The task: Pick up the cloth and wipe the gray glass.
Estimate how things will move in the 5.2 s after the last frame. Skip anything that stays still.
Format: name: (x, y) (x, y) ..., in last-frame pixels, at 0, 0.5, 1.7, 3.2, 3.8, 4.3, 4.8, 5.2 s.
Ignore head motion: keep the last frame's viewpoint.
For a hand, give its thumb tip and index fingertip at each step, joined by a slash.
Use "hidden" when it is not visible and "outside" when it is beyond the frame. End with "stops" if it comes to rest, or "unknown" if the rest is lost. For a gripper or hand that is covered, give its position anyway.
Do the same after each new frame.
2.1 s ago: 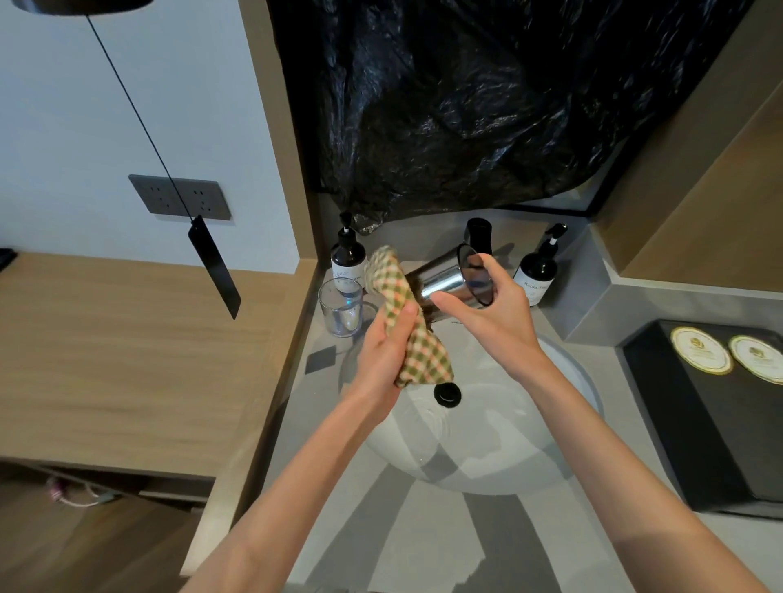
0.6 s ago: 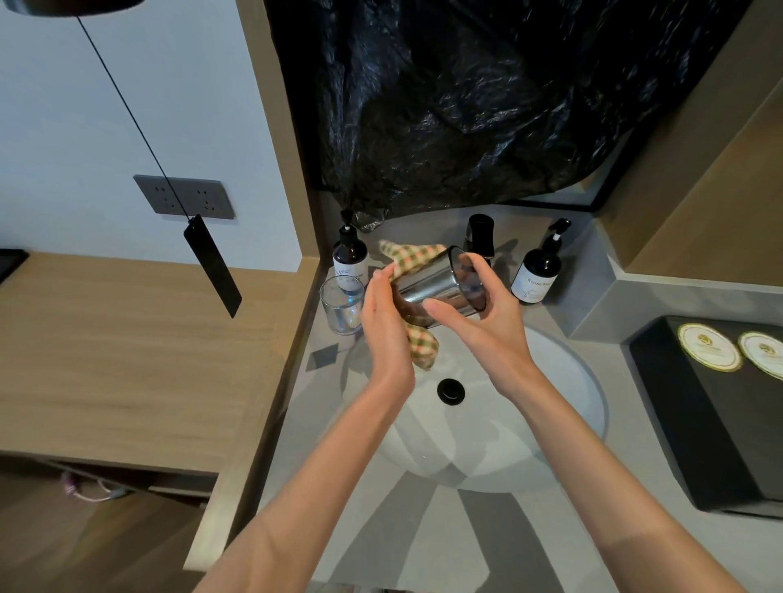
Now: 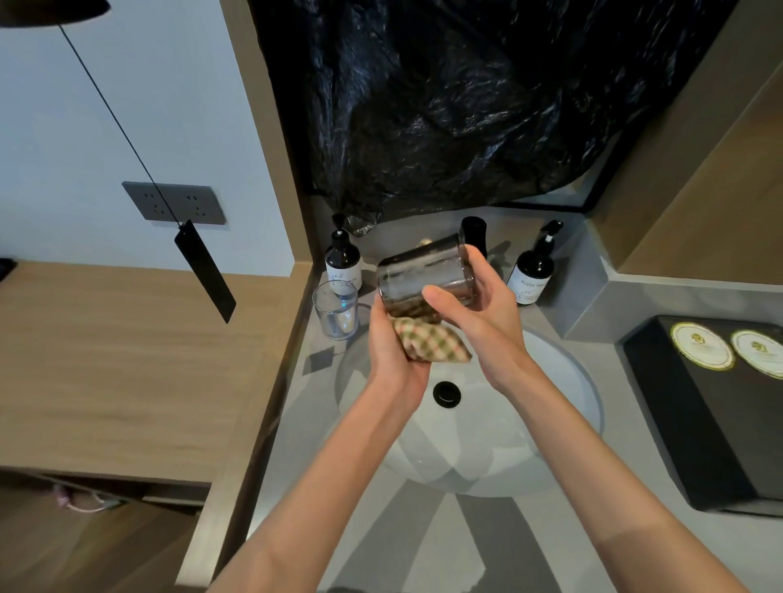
gray glass: (426, 278) (434, 287) (303, 451) (323, 468) stops
checkered cloth: (428, 339) (402, 245) (279, 469) (400, 360) (469, 310) (451, 340) (423, 358) (430, 343)
left hand: (382, 288)/(424, 286) (384, 261)/(408, 253) (277, 428)/(281, 406) (365, 303)/(368, 311) (411, 320)/(382, 325) (388, 325)/(367, 289) (363, 342)/(357, 332) (403, 330)/(391, 333)
right hand: (422, 298)/(440, 269) (414, 309)/(425, 262) (312, 485)/(301, 396) (441, 322)/(435, 334) (482, 243)/(470, 241) (491, 276)/(509, 278) (453, 358)/(459, 355) (455, 304)/(441, 318)

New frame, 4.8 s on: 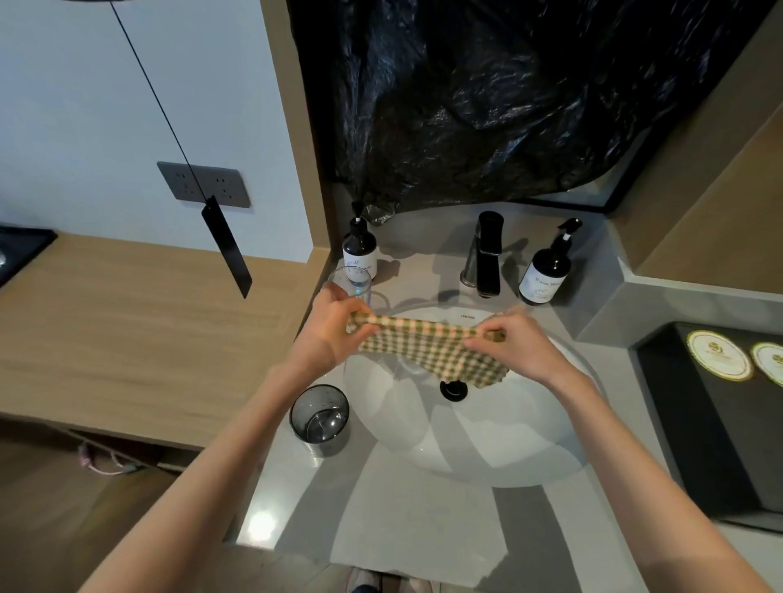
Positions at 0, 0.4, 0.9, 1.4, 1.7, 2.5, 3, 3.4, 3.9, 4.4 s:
gray glass: (321, 419) (321, 419) (321, 419) (312, 422) (321, 394) (371, 319) (390, 306) (381, 293) (379, 287) (396, 295)
checkered cloth: (431, 345) (437, 329) (436, 343) (389, 365) (390, 361) (430, 313) (443, 280) (427, 336) (439, 294) (451, 272)
left hand: (373, 325)/(368, 316) (412, 315)/(401, 317) (384, 370)/(380, 334) (347, 446)/(316, 390) (358, 408)/(326, 354) (401, 338)/(374, 282) (426, 347)/(415, 270) (414, 335)/(397, 255) (417, 325)/(396, 251) (429, 340)/(413, 262)
right hand: (459, 347)/(467, 345) (465, 293)/(450, 307) (446, 326)/(453, 318) (391, 352)/(391, 347) (386, 355)/(376, 342) (419, 311)/(405, 294) (433, 275)/(400, 281) (427, 301)/(393, 305) (433, 282)/(412, 265) (445, 258)/(412, 262)

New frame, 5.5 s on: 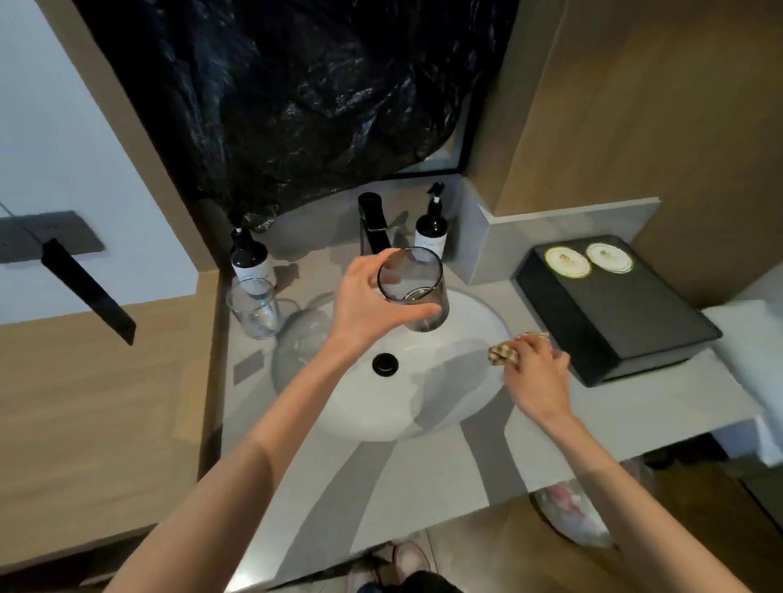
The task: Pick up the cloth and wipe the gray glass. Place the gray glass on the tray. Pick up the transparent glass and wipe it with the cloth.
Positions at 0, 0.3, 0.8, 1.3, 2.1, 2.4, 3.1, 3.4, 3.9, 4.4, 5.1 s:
gray glass: (414, 287) (460, 303) (508, 289) (611, 241) (618, 240) (613, 242) (611, 246) (609, 246) (620, 240) stops
checkered cloth: (507, 352) (532, 386) (541, 391) stops
left hand: (438, 311)/(406, 253) (482, 324)/(452, 265) (524, 314)/(507, 258) (630, 273)/(596, 225) (610, 267)/(603, 254) (610, 266)/(603, 252) (611, 265)/(605, 253) (613, 264)/(604, 253) (608, 253)/(608, 237) (497, 267)/(492, 248) (259, 353)/(251, 326)
right hand: (512, 359)/(509, 346) (501, 391)/(512, 369) (550, 290)/(514, 295) (649, 222)/(655, 218) (633, 228)/(648, 196) (625, 235)/(637, 198) (624, 240)/(635, 204) (620, 240)/(632, 204) (637, 225)/(645, 190) (552, 262)/(540, 249) (268, 324)/(273, 281)

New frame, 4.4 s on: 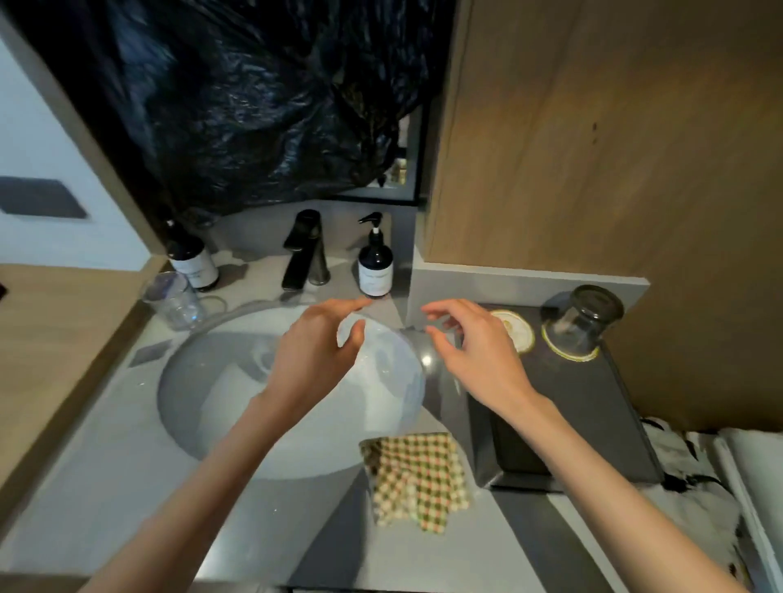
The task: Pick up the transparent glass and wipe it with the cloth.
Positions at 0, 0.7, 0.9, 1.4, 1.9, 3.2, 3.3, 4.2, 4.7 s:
checkered cloth: (415, 478) (415, 478) (415, 478) (415, 478) (415, 478) (342, 311) (312, 325) (283, 313) (302, 331)
transparent glass: (174, 301) (174, 301) (180, 300) (186, 300) (242, 333) (277, 329) (268, 320) (265, 292) (270, 293)
left hand: (359, 320)/(367, 296) (112, 348)/(119, 319) (121, 339)/(123, 309) (141, 333)/(125, 294) (220, 368)/(213, 308) (275, 352)/(232, 266) (267, 342)/(230, 262) (253, 321)/(233, 230) (251, 322)/(239, 230)
right hand: (428, 329)/(421, 311) (146, 321)/(172, 279) (134, 314)/(180, 269) (136, 300)/(182, 267) (205, 342)/(238, 299) (363, 302)/(344, 308) (312, 307)/(296, 309) (258, 282)/(257, 275) (281, 298)/(266, 294)

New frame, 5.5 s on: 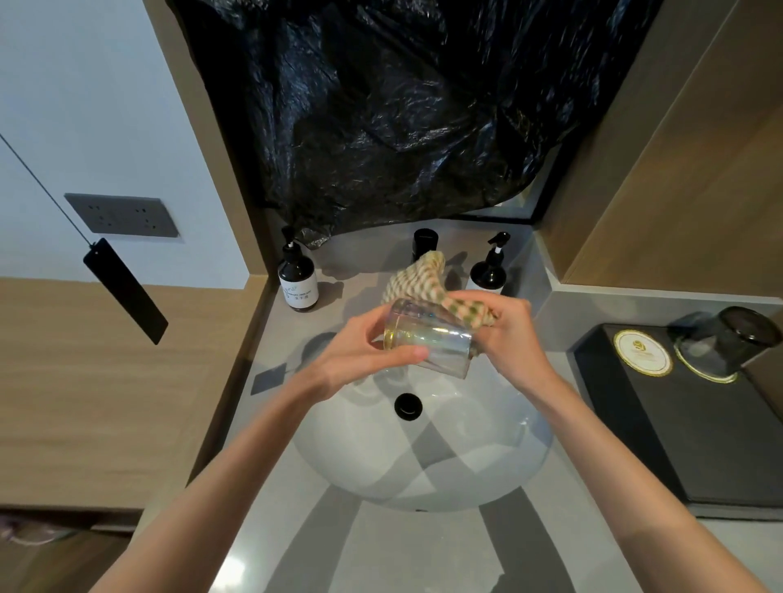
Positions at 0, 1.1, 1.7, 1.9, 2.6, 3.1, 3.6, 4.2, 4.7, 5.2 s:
checkered cloth: (434, 291) (444, 337) (437, 310) (438, 322) (421, 328) (408, 356) (427, 341) (424, 359) (413, 371) (414, 352)
transparent glass: (428, 336) (405, 328) (413, 350) (394, 333) (406, 347) (399, 351) (390, 338) (384, 341) (379, 336) (395, 346)
left hand: (429, 353)/(428, 317) (409, 329)/(413, 325) (406, 332)/(418, 347) (393, 319)/(406, 332) (404, 352)/(406, 330) (402, 377)/(391, 308) (391, 337)/(389, 332) (383, 341)/(392, 340) (380, 336)/(384, 333) (387, 371)/(390, 311)
right hand: (452, 326)/(440, 295) (438, 330)/(433, 328) (439, 346)/(427, 306) (419, 355)/(417, 291) (424, 339)/(410, 290) (420, 350)/(407, 336) (431, 336)/(406, 298) (420, 332)/(393, 295) (411, 331)/(399, 337) (427, 345)/(404, 317)

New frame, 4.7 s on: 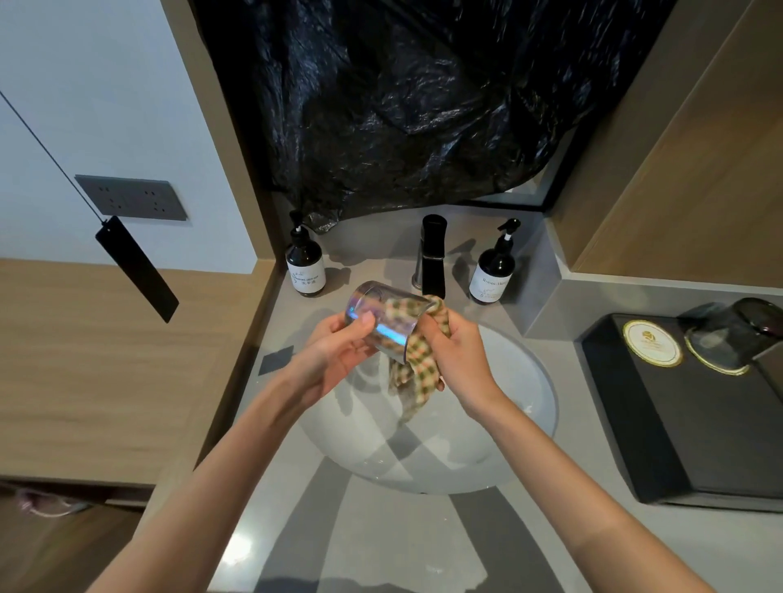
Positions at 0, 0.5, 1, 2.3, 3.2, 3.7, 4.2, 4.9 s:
checkered cloth: (420, 355) (422, 335) (439, 346) (424, 327) (428, 332) (415, 296) (407, 262) (420, 325)
transparent glass: (387, 320) (402, 330) (402, 322) (398, 322) (400, 305) (378, 299) (371, 298) (381, 302)
left hand: (387, 319)/(391, 318) (394, 355)/(398, 296) (398, 325)/(402, 295) (414, 345)/(407, 298) (416, 334)/(404, 293) (388, 321)/(380, 276) (407, 336)/(375, 245) (396, 349)/(380, 260)
right hand: (418, 316)/(406, 321) (434, 330)/(411, 302) (438, 313)/(421, 299) (437, 315)/(413, 282) (436, 309)/(426, 292) (421, 296)/(396, 284) (412, 325)/(383, 257) (435, 284)/(412, 272)

